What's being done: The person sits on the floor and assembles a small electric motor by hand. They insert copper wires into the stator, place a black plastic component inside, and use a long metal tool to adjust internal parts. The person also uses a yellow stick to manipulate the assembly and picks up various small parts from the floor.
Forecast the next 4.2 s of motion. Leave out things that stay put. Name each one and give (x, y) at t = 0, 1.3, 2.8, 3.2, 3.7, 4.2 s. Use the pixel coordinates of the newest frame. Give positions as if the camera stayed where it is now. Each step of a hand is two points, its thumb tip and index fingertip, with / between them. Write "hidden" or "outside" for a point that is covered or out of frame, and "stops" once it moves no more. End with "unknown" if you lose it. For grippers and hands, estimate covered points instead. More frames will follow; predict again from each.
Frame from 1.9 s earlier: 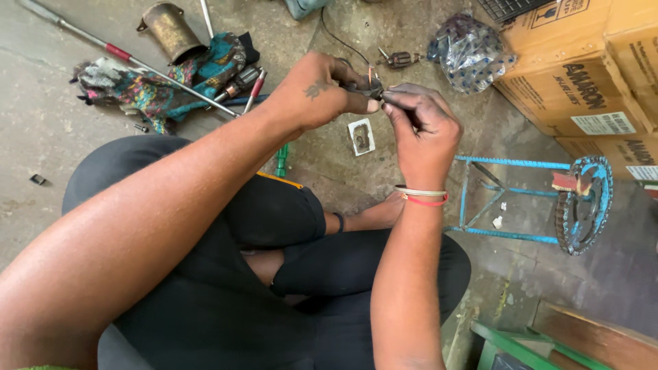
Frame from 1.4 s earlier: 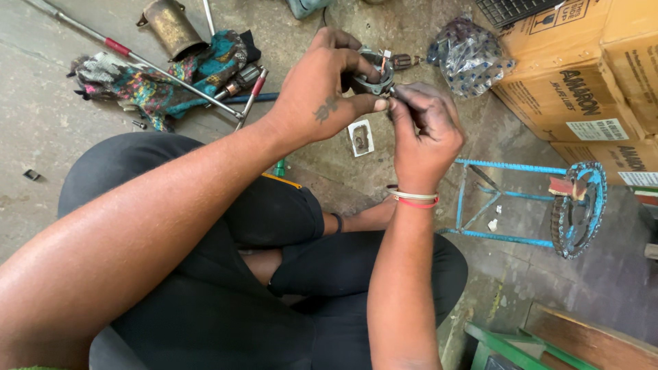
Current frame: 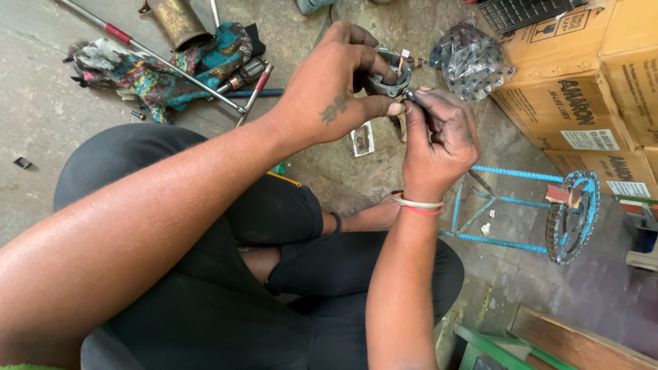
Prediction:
round metal motor end housing: (385, 74) (400, 72) (408, 77) (407, 77) (406, 74) (405, 70)
left hand: (397, 111)/(388, 77) (389, 115)/(398, 85) (390, 118)/(398, 90) (388, 117)/(398, 90) (386, 114)/(396, 86) (385, 110)/(395, 82)
right hand: (408, 100)/(423, 96) (430, 103)/(412, 112) (429, 112)/(413, 109) (426, 111)/(411, 109) (425, 104)/(407, 110) (423, 99)/(409, 101)

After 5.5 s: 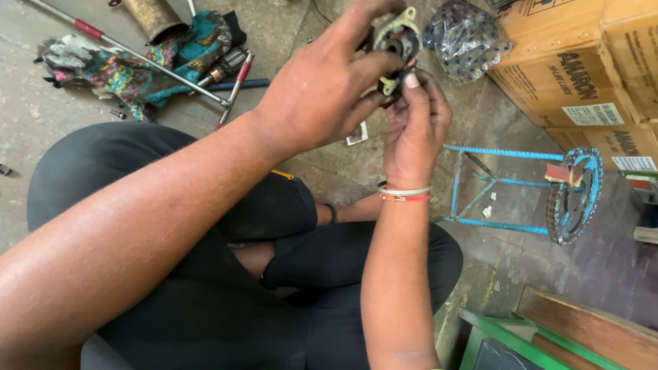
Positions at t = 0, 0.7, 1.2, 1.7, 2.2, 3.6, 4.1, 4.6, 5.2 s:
round metal motor end housing: (396, 49) (359, 38) (358, 37) (380, 51) (390, 73) outside outside outside outside
T-handle socket wrench with red grips: (125, 48) (125, 48) (125, 48) (125, 48) (125, 48) (125, 48) (125, 48) (125, 48) (409, 68)
left hand: (376, 99)/(389, 64) (370, 70)/(370, 19) (369, 65)/(371, 8) (382, 87)/(386, 6) (390, 108)/outside outside outside outside outside
right hand: (414, 81)/(406, 74) (374, 79)/(370, 70) (375, 80)/(386, 64) (405, 94)/(390, 75) (408, 111)/(396, 84) (296, 122)/(307, 125) (259, 126)/(281, 127) (217, 98)/(213, 85) (434, 187)/(415, 154)

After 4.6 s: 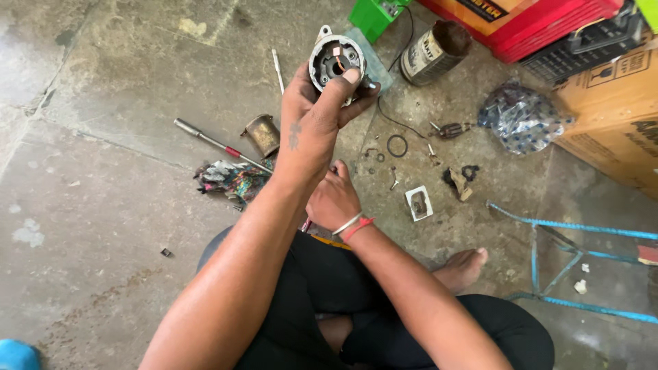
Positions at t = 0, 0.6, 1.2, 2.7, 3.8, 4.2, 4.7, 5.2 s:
round metal motor end housing: (337, 66) (294, 58) (337, 92) (366, 88) (303, 77) (338, 97) (318, 76) (310, 78)
T-handle socket wrench with red grips: (245, 158) (473, 195) (455, 244) (446, 237) (420, 245) (347, 231) stops
black plastic brush holder: (332, 95) (332, 95) (332, 95) (332, 95) (332, 95) (332, 95) (332, 95) (374, 133)
left hand: (348, 75)/(345, 56) (300, 62)/(304, 58) (338, 85)/(350, 88) (376, 106)/(377, 74) (313, 80)/(308, 81) (351, 112)/(346, 94) (297, 76)/(313, 81) (256, 57)/(316, 76)
right hand: (307, 193)/(304, 184) (510, 280)/(486, 245) (491, 300)/(494, 278) (475, 302)/(466, 274) (454, 274)/(442, 259) (388, 234)/(392, 239) (382, 228)/(401, 224) (325, 111)/(322, 106)

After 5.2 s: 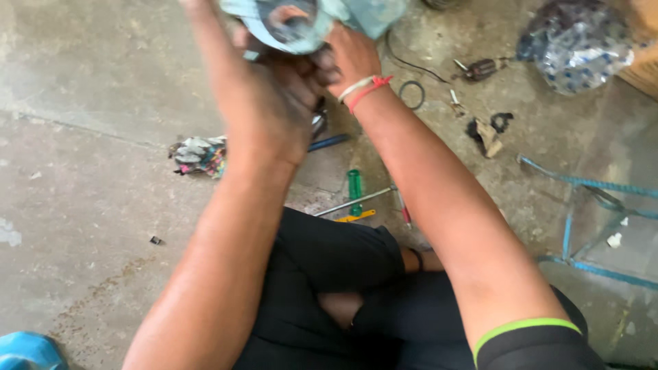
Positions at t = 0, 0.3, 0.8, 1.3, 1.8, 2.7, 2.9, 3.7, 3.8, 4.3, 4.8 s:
round metal motor end housing: (283, 21) (372, 50) (442, 179) (424, 192) (446, 184) (452, 195) (457, 199) (458, 188) (457, 187) (455, 191) (451, 189)
black plastic brush holder: (438, 135) (477, 179) (548, 259) (462, 205) (587, 235) (507, 238) (505, 240) (500, 228) (502, 229) (501, 237) (501, 240)
left hand: outside/(292, 14) (307, 11)/(370, 23) (426, 140)/(461, 149) (431, 159)/(446, 166) (459, 206)/(469, 161) (441, 154)/(462, 174) (450, 162)/(466, 177) (443, 159)/(460, 175) (442, 159)/(460, 176) (440, 158)/(459, 178) (438, 159)/(453, 180)
right hand: (321, 54)/(317, 47) (360, 89)/(360, 81) (470, 225)/(494, 215) (426, 217)/(447, 209) (559, 207)/(547, 193) (491, 216)/(507, 208) (488, 216)/(507, 209) (484, 210)/(508, 204) (486, 209)/(509, 204) (488, 214)/(507, 206) (490, 217)/(509, 211)

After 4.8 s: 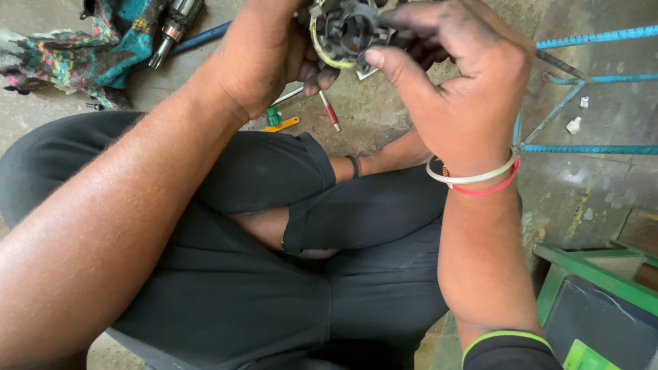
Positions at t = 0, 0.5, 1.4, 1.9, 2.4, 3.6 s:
round metal motor end housing: (344, 33) (345, 17) (342, 16) (345, 18) (351, 11) (351, 10)
black plastic brush holder: (351, 29) (347, 13) (342, 13) (345, 15) (351, 8) (350, 8)
left hand: outside/(349, 25) outside/(346, 14) outside/(347, 4) outside/(351, 19) outside/(349, 18) (325, 45)/(339, 34)
right hand: (383, 50)/(399, 28) (353, 36)/(384, 21) (369, 32)/(400, 13) (375, 33)/(382, 8) (385, 27)/(383, 7) (379, 41)/(377, 2)

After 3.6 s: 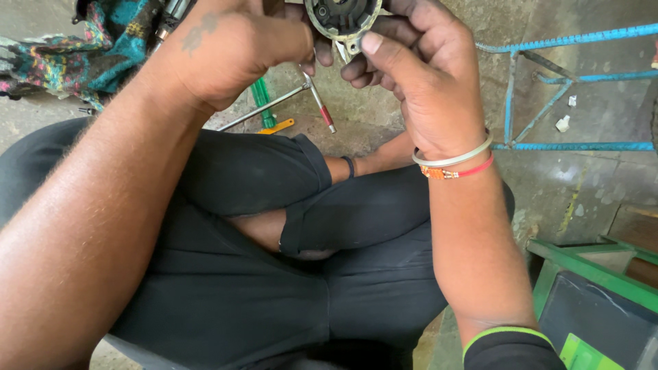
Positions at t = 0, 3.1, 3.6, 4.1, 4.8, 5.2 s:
round metal motor end housing: (343, 11) hidden hidden outside hidden hidden
T-handle socket wrench with red grips: (255, 111) outside outside outside stops
multicoloured teal rag: (77, 60) (77, 60) (77, 60) (77, 60) outside outside
right hand: (372, 41)/(368, 4) outside (443, 9)/(445, 2) (248, 20)/outside outside (107, 81)/(74, 64)

